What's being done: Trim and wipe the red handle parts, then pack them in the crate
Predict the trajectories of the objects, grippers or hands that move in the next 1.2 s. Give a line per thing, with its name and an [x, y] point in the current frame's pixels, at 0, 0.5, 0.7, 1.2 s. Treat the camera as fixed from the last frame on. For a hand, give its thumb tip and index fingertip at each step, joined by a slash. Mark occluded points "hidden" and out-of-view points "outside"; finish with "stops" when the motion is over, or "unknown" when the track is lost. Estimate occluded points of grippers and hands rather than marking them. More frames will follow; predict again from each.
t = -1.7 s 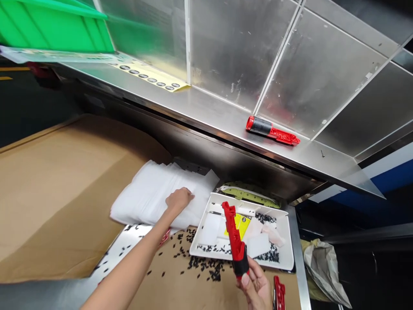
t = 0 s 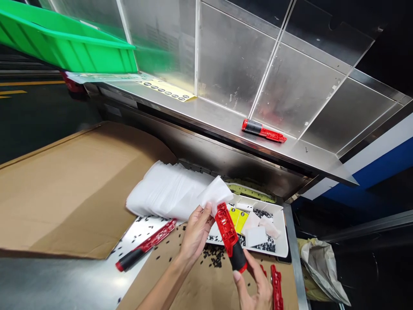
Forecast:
red handle with black grip: [230, 238] [226, 233] [225, 234] [220, 235]
white foam sleeve: [215, 195] [214, 204] [213, 210] [207, 221]
left hand: [213, 200]/[216, 202] [213, 217]/[216, 208] [221, 233]/[226, 223] [222, 249]/[219, 243]
right hand: [238, 267]/[245, 252] [236, 263]/[243, 248] [241, 257]/[239, 247] [246, 254]/[236, 265]

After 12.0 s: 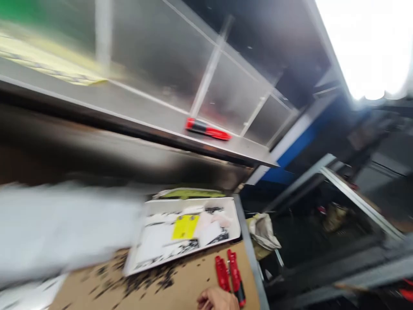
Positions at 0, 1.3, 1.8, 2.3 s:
red handle with black grip: [223, 276] hidden hidden [229, 268]
red handle with black grip: [236, 277] hidden hidden [245, 268]
red handle with black grip: hidden hidden [350, 177] [265, 262]

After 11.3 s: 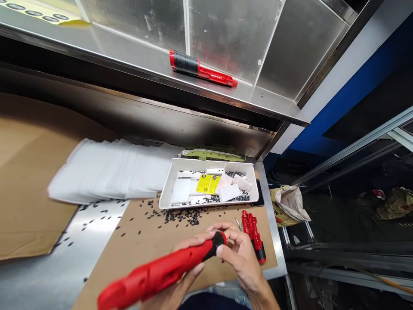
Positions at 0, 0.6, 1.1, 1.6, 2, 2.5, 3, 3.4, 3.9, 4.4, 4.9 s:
red handle with black grip: [165, 270] [172, 245] [168, 218] [184, 226] [191, 232] [200, 240] [203, 243] [205, 244] [206, 245] [209, 247] [209, 247]
metal nail clipper: [237, 224] [237, 224] [237, 224] [226, 224] [217, 229] [200, 250] [194, 257] [190, 262] [216, 259] [205, 262] [192, 265]
left hand: [208, 254]/[199, 242] [189, 248]/[188, 226] [182, 225]/[170, 210] [174, 228]/[187, 216] [181, 233]/[193, 220] [196, 238]/[206, 234] [197, 240]/[211, 238] [196, 241]/[214, 239] [197, 241]/[214, 234] [200, 242]/[206, 230] [201, 243]/[208, 232]
right hand: [215, 249]/[211, 249] [205, 258]/[195, 244] [245, 223]/[241, 223] [231, 218]/[229, 223] [228, 233]/[220, 238] [225, 287]/[233, 254] [211, 288]/[220, 276] [213, 290]/[218, 279] [238, 288]/[241, 274] unknown

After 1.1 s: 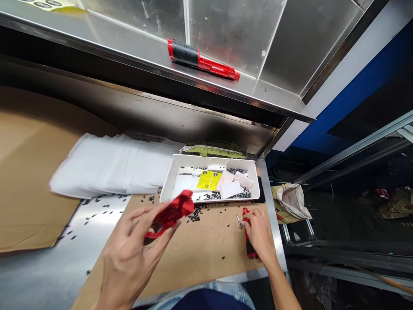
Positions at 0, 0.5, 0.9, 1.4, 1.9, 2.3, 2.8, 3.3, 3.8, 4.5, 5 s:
red handle with black grip: [166, 216] [184, 224] [191, 229] [200, 239] [203, 243] [204, 243] [205, 245] [209, 246] [209, 245] [209, 245] [206, 244]
metal nail clipper: [239, 222] [227, 223] [216, 231] [196, 258] [189, 265] [185, 270] [214, 266] [201, 269] [186, 273] [192, 268] [205, 268]
left hand: [181, 223]/[169, 207] [174, 225]/[187, 214] [180, 231]/[194, 217] [196, 237]/[206, 233] [197, 239]/[211, 237] [196, 240]/[214, 239] [197, 240]/[214, 233] [200, 241]/[206, 228] [201, 242]/[208, 230] [197, 239]/[210, 230] [197, 239]/[213, 229]
right hand: [246, 221]/[241, 221] [232, 215]/[230, 220] [228, 231]/[220, 237] [224, 290]/[233, 256] [209, 292]/[219, 279] [211, 295]/[217, 282] [238, 291]/[241, 277] unknown

